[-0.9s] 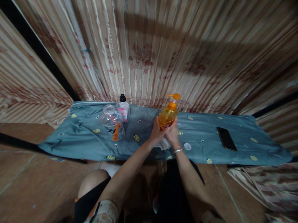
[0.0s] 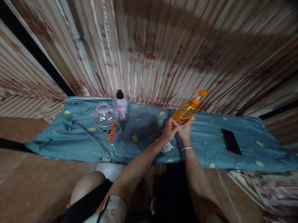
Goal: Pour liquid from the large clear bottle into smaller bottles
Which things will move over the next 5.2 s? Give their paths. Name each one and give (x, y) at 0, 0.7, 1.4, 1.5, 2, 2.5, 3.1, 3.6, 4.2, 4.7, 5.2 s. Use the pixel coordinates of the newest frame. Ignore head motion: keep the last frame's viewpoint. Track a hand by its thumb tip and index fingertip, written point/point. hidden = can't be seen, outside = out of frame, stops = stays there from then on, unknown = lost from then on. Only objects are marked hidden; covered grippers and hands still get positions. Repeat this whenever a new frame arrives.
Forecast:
crumpled white tissue: (167, 147) (167, 147) (146, 143) (151, 143) (151, 144) (154, 144) (154, 144) (154, 144) (154, 144) (154, 144) (154, 142)
small clear bottle with pink label: (121, 108) (121, 108) (121, 108) (121, 108) (121, 108) (121, 108) (132, 112) (138, 129) (139, 130) (137, 132) (135, 133)
black bottle cap: (120, 94) (120, 94) (120, 94) (120, 94) (120, 94) (120, 94) (135, 98) (139, 115) (143, 118) (140, 120) (137, 119)
left hand: (179, 127)/(172, 117) (143, 153)/(141, 141) (110, 143)/(109, 140) (105, 139)/(102, 135) (117, 133)/(99, 120) (111, 135)/(98, 128) (125, 148)/(124, 151) (144, 138)/(136, 123) (142, 140)/(136, 127) (140, 141)/(134, 129) (139, 141)/(131, 127)
right hand: (171, 119)/(189, 114) (169, 136)/(174, 131) (153, 143)/(147, 139) (156, 142)/(151, 139) (158, 144)/(152, 142) (131, 125)/(134, 111) (127, 113)/(135, 107) (135, 137)/(137, 125) (149, 127)/(148, 121) (154, 142)/(155, 133) (154, 136)/(157, 140)

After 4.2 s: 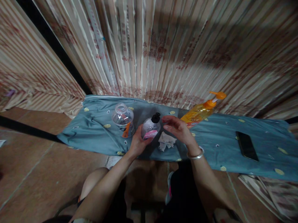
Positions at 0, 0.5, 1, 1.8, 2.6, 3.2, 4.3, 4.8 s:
crumpled white tissue: (166, 141) (166, 141) (165, 140) (160, 143) (160, 145) stops
black bottle cap: (156, 118) (153, 120) (150, 118) hidden (157, 120) stops
right hand: (162, 127)/(160, 120) (163, 140)/(165, 131) (165, 134)/(167, 138) (158, 136)/(159, 134) (154, 126)/(155, 117) (154, 124)/(155, 120) (153, 123)/(157, 116) (153, 123)/(157, 114)

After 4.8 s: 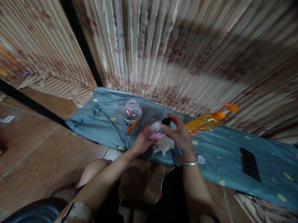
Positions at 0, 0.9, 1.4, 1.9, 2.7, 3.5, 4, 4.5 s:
small clear bottle with pink label: hidden (156, 129) (156, 130) (165, 132) (173, 132) (178, 131) (175, 131) (174, 131)
black bottle cap: (166, 122) (188, 141) (189, 145) stops
large clear bottle with orange label: (132, 117) (132, 117) (132, 117) (132, 117) (136, 117) (139, 117) (145, 123) (141, 124)
right hand: (160, 124)/(164, 116) (185, 144)/(185, 141) (170, 143)/(172, 133) (156, 142)/(160, 136) (165, 143)/(171, 138) (168, 141)/(174, 137) (166, 141)/(172, 138) (165, 141)/(171, 137)

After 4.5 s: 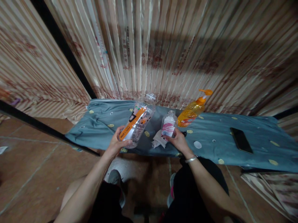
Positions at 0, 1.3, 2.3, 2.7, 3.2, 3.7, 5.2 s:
large clear bottle with orange label: (137, 123) (136, 128) (133, 126) (132, 126) (129, 125) (127, 124) (127, 123)
left hand: (133, 140)/(127, 128) (124, 134)/(125, 126) (120, 129)/(122, 127) (118, 129)/(120, 128) (113, 130)/(113, 120) (114, 129)/(111, 117) (114, 130)/(108, 120)

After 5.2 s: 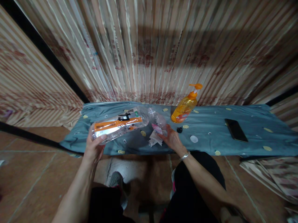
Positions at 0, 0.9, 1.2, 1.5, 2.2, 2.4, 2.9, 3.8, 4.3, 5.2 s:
left hand: (106, 134)/(101, 124) (105, 135)/(100, 122) (106, 135)/(99, 121) (106, 135)/(101, 122) (109, 137)/(99, 119) (110, 137)/(100, 120) (111, 137)/(107, 123) (111, 134)/(102, 119) (110, 133)/(104, 119) (107, 133)/(99, 117)

